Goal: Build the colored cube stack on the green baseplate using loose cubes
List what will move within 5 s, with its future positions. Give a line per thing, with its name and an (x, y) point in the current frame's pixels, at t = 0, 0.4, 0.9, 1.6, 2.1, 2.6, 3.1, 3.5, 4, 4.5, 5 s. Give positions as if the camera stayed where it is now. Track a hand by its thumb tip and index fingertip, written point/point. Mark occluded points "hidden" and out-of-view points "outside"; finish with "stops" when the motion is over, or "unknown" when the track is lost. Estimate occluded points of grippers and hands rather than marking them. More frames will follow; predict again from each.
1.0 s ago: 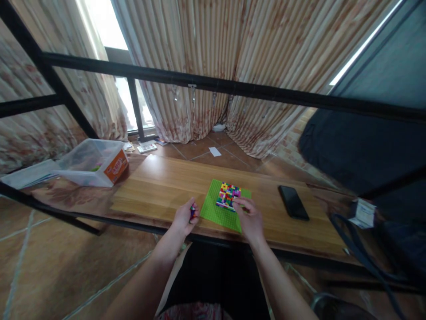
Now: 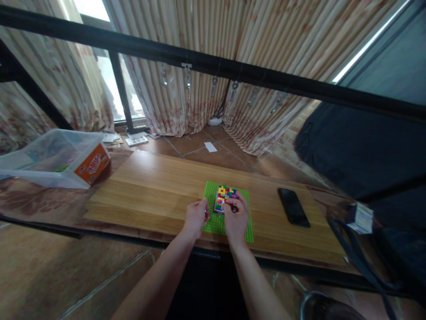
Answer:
handful of loose colored cubes: (206, 212) (200, 225) (200, 241) (202, 244) (207, 271) (206, 268) (196, 271) (195, 272) (195, 272) (197, 273) (200, 277)
small green cube: hidden hidden (205, 251) (214, 252) (219, 254) (221, 254) (230, 224) (225, 209) (227, 208) (225, 209) hidden
small green cube: hidden hidden hidden (211, 252) (216, 255) (214, 256) (206, 258) (205, 257) (205, 257) (207, 256) (211, 253)
left hand: (209, 199)/(208, 209) (201, 208)/(202, 217) (198, 225)/(200, 224) (201, 226)/(206, 229) (218, 248)/(215, 262) (214, 250)/(214, 262) (205, 252)/(209, 262) (204, 251)/(206, 262) (205, 251)/(207, 261) (207, 251)/(210, 261) (211, 254)/(213, 262)
right hand: (227, 204)/(226, 203) (235, 215)/(232, 211) (219, 254)/(214, 249) (215, 258)/(213, 254) (220, 255)/(217, 259) (222, 254)/(220, 250) (230, 226)/(227, 223) (227, 209)/(226, 209) (228, 208)/(229, 207) (229, 208)/(228, 208) (216, 256)/(208, 250)

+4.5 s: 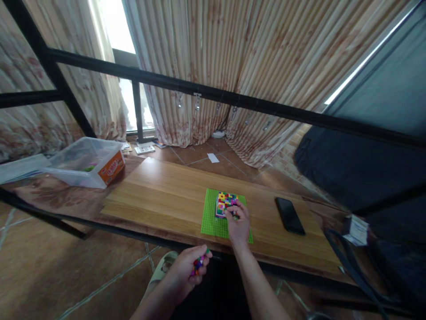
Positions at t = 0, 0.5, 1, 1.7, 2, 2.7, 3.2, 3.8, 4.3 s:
handful of loose colored cubes: (198, 265) (201, 267) (202, 260) (205, 284) stops
small green cube: (208, 251) (211, 247) (214, 244) (225, 225) (227, 208) (219, 206) (221, 208) stops
left hand: (208, 246)/(210, 256) (211, 247)/(212, 256) (210, 240)/(213, 251) (215, 263)/(219, 278) stops
right hand: (228, 210)/(228, 211) (215, 249)/(208, 244) (216, 246)/(211, 242) (228, 225)/(226, 222) (229, 209)/(228, 208) (222, 208)/(219, 208) (222, 207)/(222, 210) (223, 207)/(224, 209) (224, 204)/(226, 207)

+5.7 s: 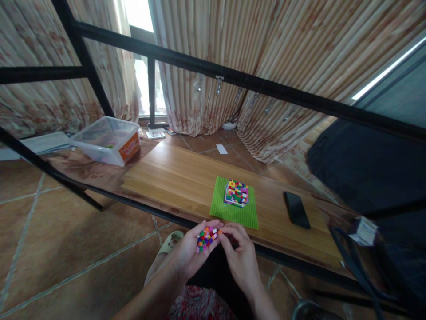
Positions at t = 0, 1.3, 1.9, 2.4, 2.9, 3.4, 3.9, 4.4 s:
handful of loose colored cubes: (207, 237) (211, 263) (211, 262) (211, 260) (203, 240) (204, 239) (204, 240) (209, 239)
small orange cube: (220, 232) (232, 197) (232, 197) (233, 198) hidden hidden hidden hidden
left hand: (208, 223)/(216, 223) (218, 247)/(224, 257) (220, 247)/(224, 257) (218, 245)/(223, 253) (204, 226)/(213, 223) (204, 222)/(216, 219) (207, 225)/(213, 228) (216, 228)/(215, 238)
right hand: (221, 235)/(218, 232) (234, 197)/(232, 196) (235, 196)/(234, 196) (234, 200)/(231, 198) (240, 221)/(235, 216) (219, 241)/(213, 230) (218, 236)/(214, 233) (217, 232)/(212, 231)

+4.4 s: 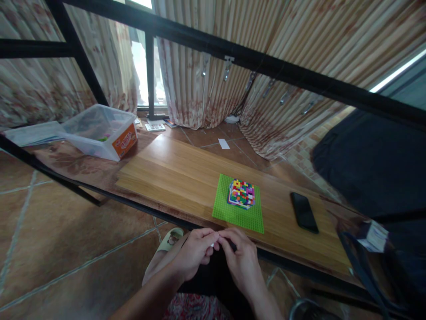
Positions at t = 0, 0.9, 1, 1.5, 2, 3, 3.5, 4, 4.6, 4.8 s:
handful of loose colored cubes: (212, 246) (216, 277) (216, 277) (215, 276) (211, 258) (216, 261) (217, 279) stops
small orange cube: (219, 237) (233, 193) (234, 193) (237, 194) hidden hidden hidden hidden hidden hidden
small orange cube: hidden hidden hidden hidden (222, 246) (235, 223) (236, 195) stops
left hand: (220, 234)/(218, 245) (228, 267)/(230, 278) (228, 265)/(229, 277) (229, 265)/(230, 275) (222, 245)/(225, 251) (227, 246)/(232, 255) (230, 266)/(234, 278) (229, 265)/(234, 278) stops
right hand: (221, 238)/(215, 237) (236, 194)/(235, 194) (236, 194)/(235, 194) (238, 193)/(237, 193) (243, 198)/(241, 197) (237, 225)/(236, 222) (240, 199)/(235, 197) (234, 194)/(230, 193) (236, 196)/(231, 196) (236, 197)/(230, 197)

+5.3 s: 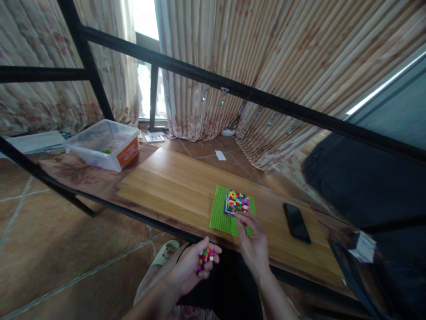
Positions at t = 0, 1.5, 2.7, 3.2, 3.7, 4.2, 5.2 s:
handful of loose colored cubes: (205, 258) (215, 298) (214, 290) (206, 248) (208, 250) (207, 250) (201, 251)
left hand: (210, 237)/(219, 250) (225, 282)/(230, 294) (224, 276)/(229, 288) (208, 233)/(217, 233) (210, 234)/(220, 231) (210, 233)/(218, 232) (206, 237)/(212, 237)
right hand: (239, 220)/(233, 216) (238, 210)/(232, 209) (234, 211)/(227, 205) (238, 238)/(235, 231) (221, 246)/(215, 241) (228, 234)/(224, 235) (229, 202)/(232, 205)

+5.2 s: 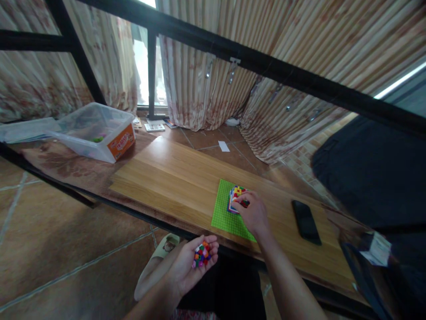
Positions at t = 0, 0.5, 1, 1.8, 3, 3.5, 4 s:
handful of loose colored cubes: (202, 254) (195, 255) (195, 255) (218, 242) (248, 231) (226, 182) (219, 186)
small orange cube: hidden hidden hidden hidden (266, 219) (256, 186) (254, 188)
left hand: (207, 238)/(214, 238) (201, 239)/(207, 237) (201, 239)/(205, 236) (220, 229)/(228, 218) (252, 217)/(255, 213) (230, 175)/(233, 174) (224, 179)/(226, 180)
right hand: (233, 200)/(236, 203) (248, 194)/(244, 197) (235, 194)/(244, 188) (282, 243)/(275, 230) (274, 223)/(262, 219) (257, 187)/(253, 187) (255, 189)/(253, 189)

